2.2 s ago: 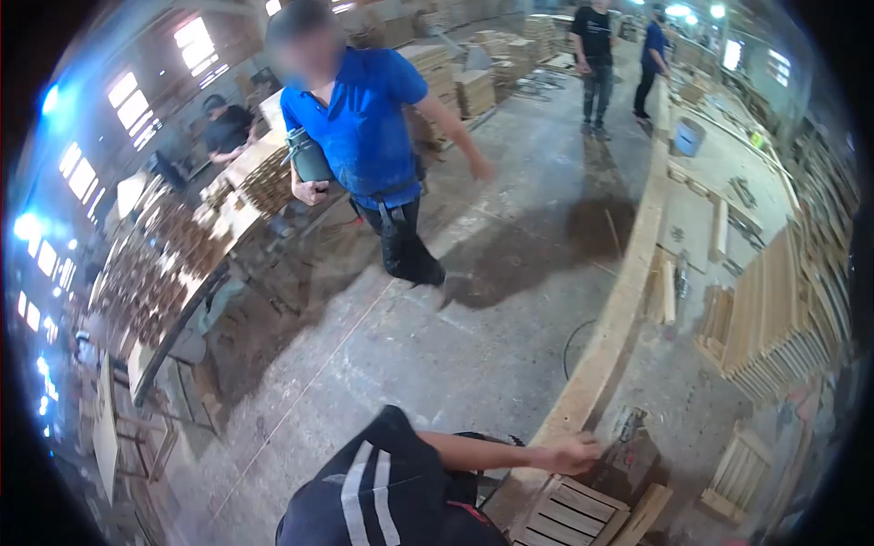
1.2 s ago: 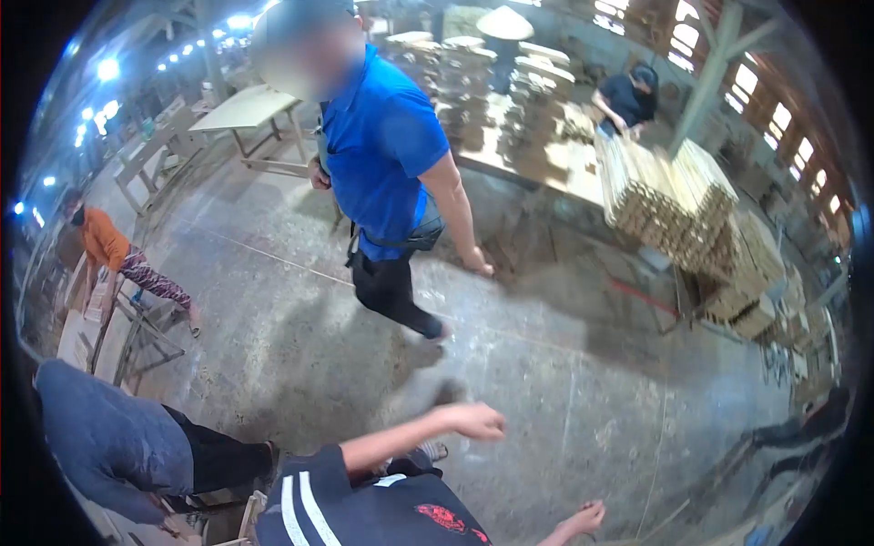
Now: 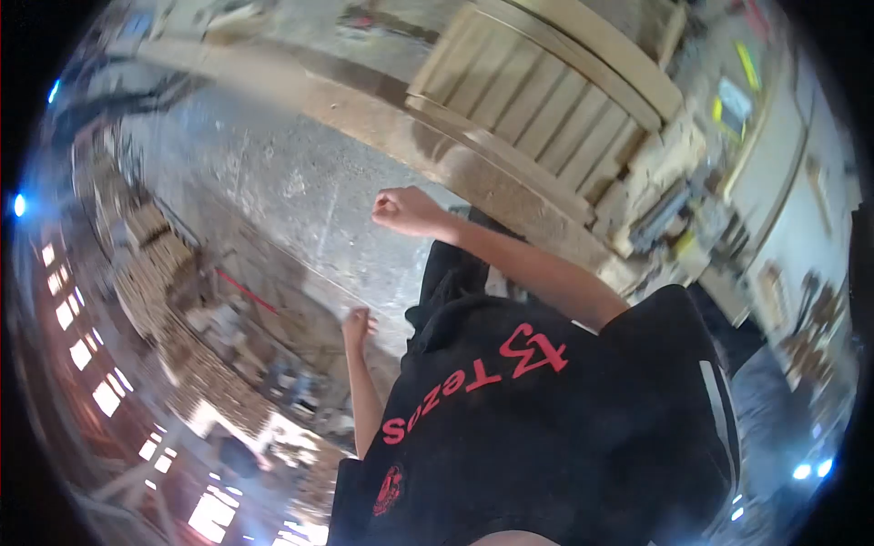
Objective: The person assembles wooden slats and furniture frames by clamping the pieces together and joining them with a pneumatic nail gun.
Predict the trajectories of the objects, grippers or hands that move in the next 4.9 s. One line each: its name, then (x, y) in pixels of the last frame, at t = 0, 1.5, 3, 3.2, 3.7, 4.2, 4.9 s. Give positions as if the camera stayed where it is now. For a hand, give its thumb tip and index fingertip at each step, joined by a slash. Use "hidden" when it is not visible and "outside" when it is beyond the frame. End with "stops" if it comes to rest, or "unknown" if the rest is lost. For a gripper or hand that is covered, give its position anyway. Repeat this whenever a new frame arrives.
left hand: (368, 304)/(372, 304) (401, 29)/(384, 33) (393, 16)/(393, 20) (406, 7)/(402, 14) (407, 10)/(397, 16) (395, 22)/(384, 30) (388, 12)/(381, 23)
right hand: (379, 212)/(384, 210) outside/(744, 4) outside outside unknown

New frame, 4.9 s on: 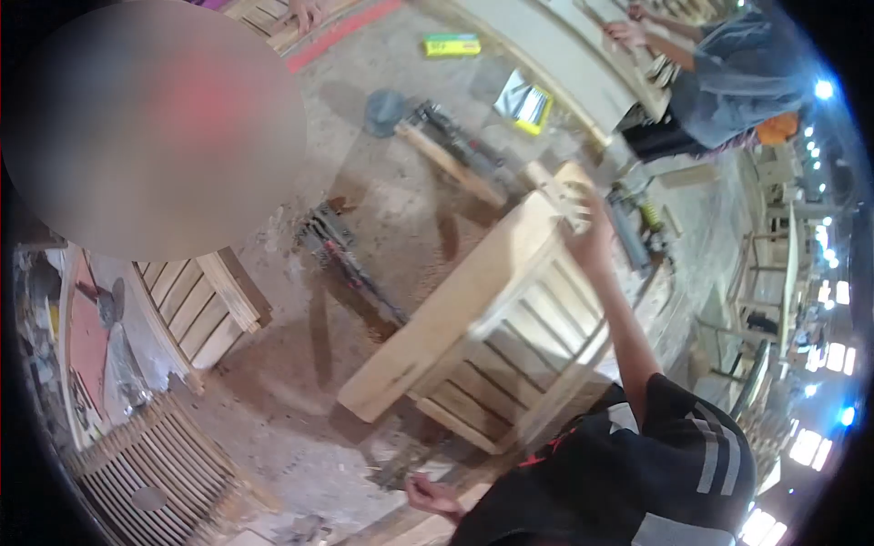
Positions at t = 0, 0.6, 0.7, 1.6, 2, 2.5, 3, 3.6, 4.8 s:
pneumatic nail gun: (638, 225) (630, 226) (628, 237) (617, 275) (607, 286) (578, 318) (579, 314) (527, 365) (547, 444)
metal toggle clamp: (406, 467) (418, 479) (416, 480) (420, 484) (417, 489) (417, 496) (415, 495) (411, 501) (405, 505)
right hand: (561, 224)/(575, 192) (642, 213)/(643, 201) (646, 224)/(644, 224) (612, 276)/(614, 277) (601, 288)/(603, 290) (572, 322)/(576, 323) (574, 314)/(576, 313) (524, 369)/(527, 365) (566, 450)/(553, 437)

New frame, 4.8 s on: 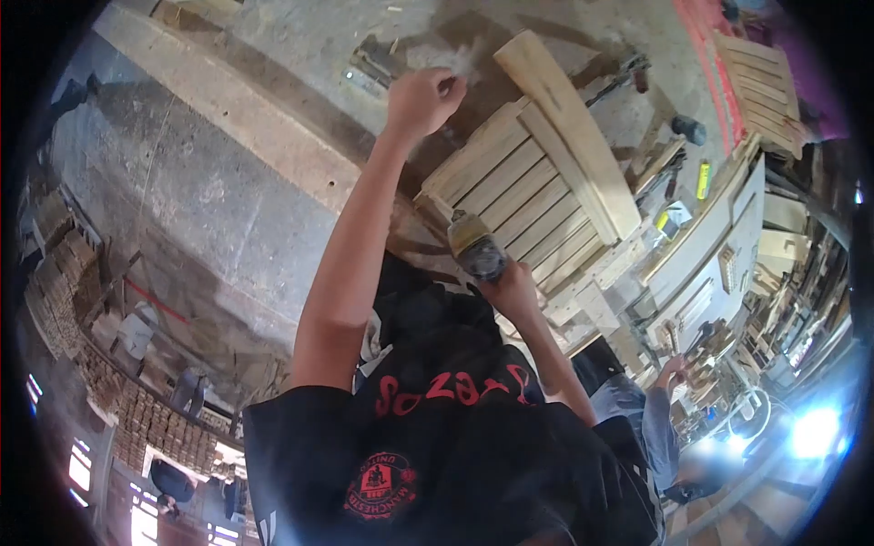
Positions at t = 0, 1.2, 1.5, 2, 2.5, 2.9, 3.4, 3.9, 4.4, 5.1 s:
pneumatic nail gun: (478, 251) (468, 273) (492, 300) (509, 311) (526, 320) (569, 340) hidden hidden hidden hidden
metal toggle clamp: (389, 75) (400, 85) (413, 85) (414, 86) (418, 84) (407, 83) (397, 78) stops
right hand: (479, 276)/(490, 255) (485, 305)/(503, 276) (510, 331)/(526, 306) (529, 342)/(545, 320) (545, 346)/(558, 330) (575, 344)/(575, 341) (655, 241)/(641, 236) (674, 202)/(657, 198) (668, 190)/(662, 189) (680, 185)/(680, 186)

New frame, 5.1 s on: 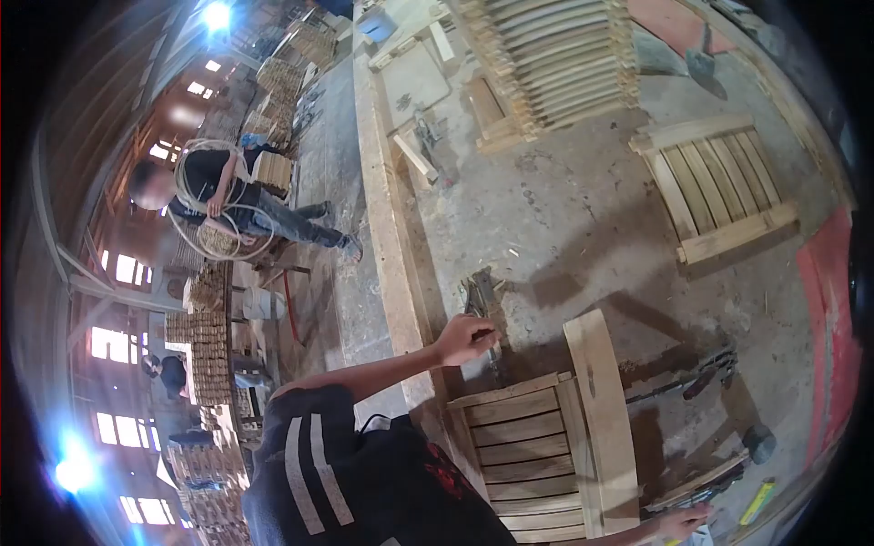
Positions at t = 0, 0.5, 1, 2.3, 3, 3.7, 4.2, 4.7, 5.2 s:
slatted wooden panel: (522, 460) (522, 460) (522, 460) (529, 466) (523, 482) outside outside (534, 375) hidden
metal toggle clamp: (482, 311) (476, 314) (476, 315) (477, 281) stops
metal toggle clamp: (710, 491) (715, 488) (720, 484) (730, 479) stops
short wooden strip: (505, 390) (505, 390) (505, 390) (505, 390) (506, 369) (496, 374) stops
left hand: (495, 335)/(484, 337) (488, 336)/(486, 336) (496, 336)/(484, 342) (463, 382)/(455, 364) (489, 429)/(495, 399) outside (345, 472)/(396, 474) (229, 303)/(266, 307) (267, 212)/(282, 207)
right hand: (706, 508)/(708, 509) (704, 506)/(709, 504) (818, 426)/(819, 429) (489, 489)/(492, 488) outside outside outside outside unknown

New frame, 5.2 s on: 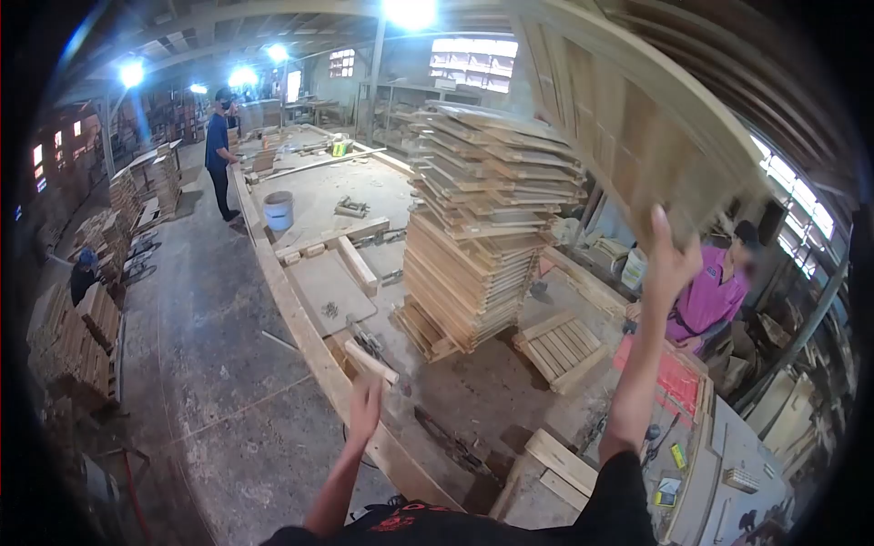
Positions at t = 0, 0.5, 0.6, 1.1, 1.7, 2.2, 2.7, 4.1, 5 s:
slatted wooden panel: (635, 116) (532, 79) (519, 124) (513, 123) (509, 116) (497, 115) (513, 120) hidden hidden
slatted wooden panel: (560, 348) (560, 348) (560, 348) (560, 348) (560, 348) (560, 348) (560, 348) (552, 404) (540, 528)
short wooden strip: (507, 489) (507, 489) (507, 489) (507, 489) (507, 489) (507, 489) (507, 489) (507, 489) (523, 481)
left hand: (374, 391)/(377, 389) (315, 511)/(310, 514) (319, 509)/(313, 511) (370, 443)/(365, 448) (387, 437)/(355, 442) (386, 435)/(353, 440) (388, 436)/(355, 442) (526, 386)/(529, 396) (529, 500)/(513, 492)
right hand: (663, 214)/(670, 209) (580, 124)/(583, 101) (577, 164)/(583, 143) (499, 516)/(499, 517) (533, 123)/(546, 110) (508, 112)/(515, 116) (575, 297)/(589, 293) (545, 441)/(545, 438) outside

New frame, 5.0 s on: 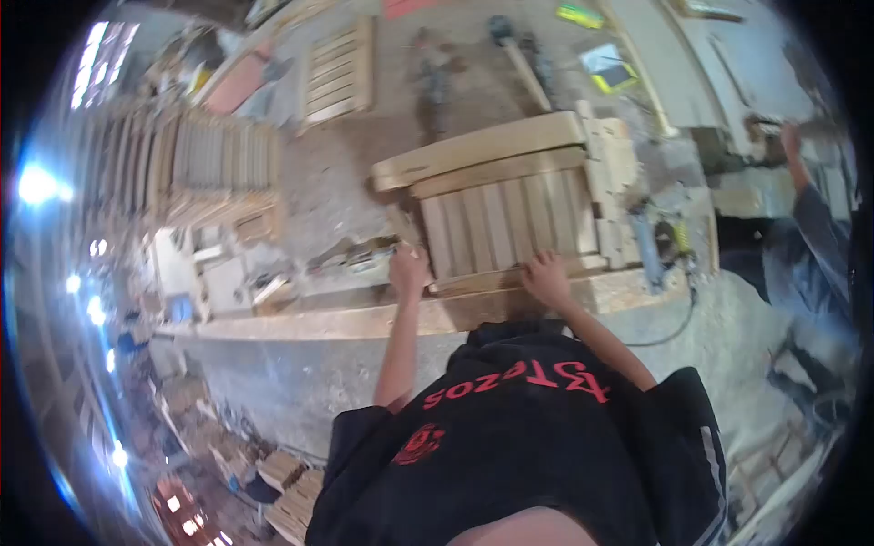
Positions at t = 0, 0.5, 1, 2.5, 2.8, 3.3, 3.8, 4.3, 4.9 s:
metal toggle clamp: (355, 257) (355, 257) hidden (389, 253) hidden hidden hidden (385, 247) (373, 248)
short wooden strip: (406, 235) (419, 234) (423, 240) stops
left hand: (425, 249)/(407, 255) (426, 262)/(421, 258) (426, 219)/(428, 217) (430, 212)/(431, 209) (439, 220)/(440, 217) (454, 217)/(452, 216) (455, 217)/(454, 217) (389, 258)/(380, 261) (378, 242)/(376, 253)
right hand: (528, 273)/(530, 262) (524, 267)/(529, 260) (524, 271)/(530, 259) (515, 274)/(529, 267) (517, 288)/(529, 274) (523, 281)/(534, 274) (524, 278)/(533, 273) stops

